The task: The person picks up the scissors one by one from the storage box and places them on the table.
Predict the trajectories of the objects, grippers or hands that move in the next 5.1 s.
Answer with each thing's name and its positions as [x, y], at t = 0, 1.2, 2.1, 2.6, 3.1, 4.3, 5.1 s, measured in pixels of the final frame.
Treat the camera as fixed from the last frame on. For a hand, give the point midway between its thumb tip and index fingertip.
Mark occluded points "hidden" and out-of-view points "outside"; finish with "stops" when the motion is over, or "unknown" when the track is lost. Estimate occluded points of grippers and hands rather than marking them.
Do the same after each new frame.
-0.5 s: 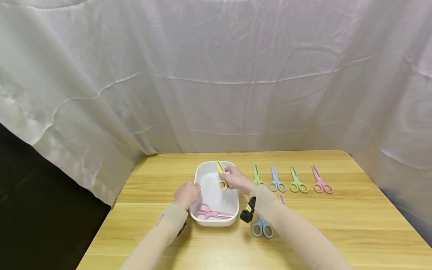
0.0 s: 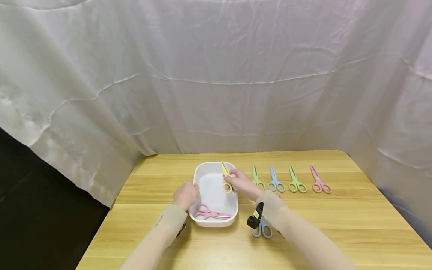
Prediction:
yellow scissors: [227, 178] [238, 180] [247, 183] [253, 185] [257, 186] [271, 188] [281, 191]
right hand: [225, 178] [236, 181] [244, 184] [250, 185] [254, 186] [269, 187] [277, 191]

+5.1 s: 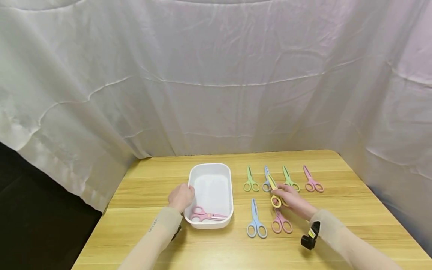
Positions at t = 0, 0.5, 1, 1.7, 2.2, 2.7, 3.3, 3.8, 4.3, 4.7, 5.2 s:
yellow scissors: [275, 191] [283, 192] [290, 195] [296, 200] [300, 203] [302, 207] [302, 210] stops
right hand: [272, 191] [280, 191] [287, 195] [295, 200] [296, 201] [300, 206] [302, 211] stops

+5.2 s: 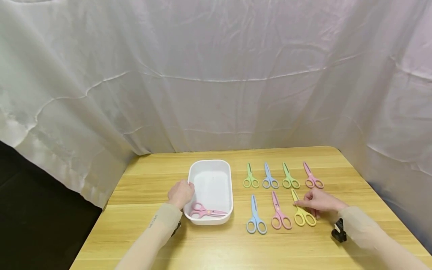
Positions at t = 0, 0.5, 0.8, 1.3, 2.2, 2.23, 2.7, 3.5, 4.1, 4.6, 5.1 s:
right hand: [304, 206] [302, 207] [302, 208] [303, 208] [302, 202] [302, 202] [287, 194] [246, 191] [223, 196] [213, 192] [203, 189]

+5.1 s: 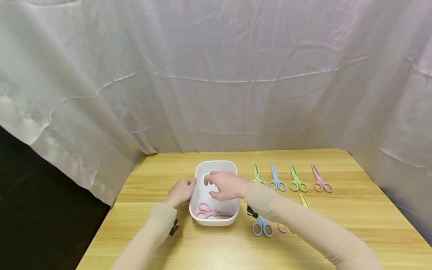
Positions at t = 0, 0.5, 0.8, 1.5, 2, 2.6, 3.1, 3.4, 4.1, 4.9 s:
light pink scissors: [213, 213] [213, 213] [213, 213] [213, 213] [214, 211] [213, 208] [213, 204] [215, 201] [214, 200] [218, 189]
left hand: [196, 185] [191, 195] [193, 201] [196, 204] [195, 204] [195, 205] [195, 205] [196, 204] [197, 195] [197, 189]
right hand: [209, 189] [200, 195] [202, 197] [204, 206] [205, 208] [205, 204] [206, 200] [207, 198] [210, 192] [216, 180]

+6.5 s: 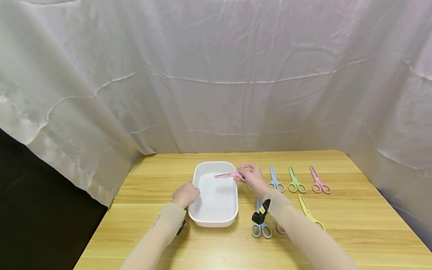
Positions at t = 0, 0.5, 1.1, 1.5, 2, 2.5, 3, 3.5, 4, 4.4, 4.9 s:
light pink scissors: [234, 175] [241, 176] [253, 178] [260, 178] [271, 178] [281, 180] [289, 182] [298, 185] [306, 187] [310, 190] [315, 193]
right hand: [240, 169] [247, 171] [259, 175] [264, 176] [273, 177] [282, 177] [289, 179] [296, 182] [305, 186] [310, 188] [315, 191]

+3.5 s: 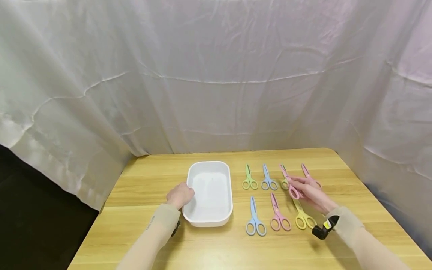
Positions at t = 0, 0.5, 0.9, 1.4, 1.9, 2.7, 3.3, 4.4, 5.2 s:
light pink scissors: [290, 182] [298, 184] [302, 187] [307, 190] [314, 199] [323, 209] stops
right hand: [288, 180] [298, 183] [302, 185] [306, 188] [312, 197] [320, 208] [324, 209] [324, 207] [325, 206]

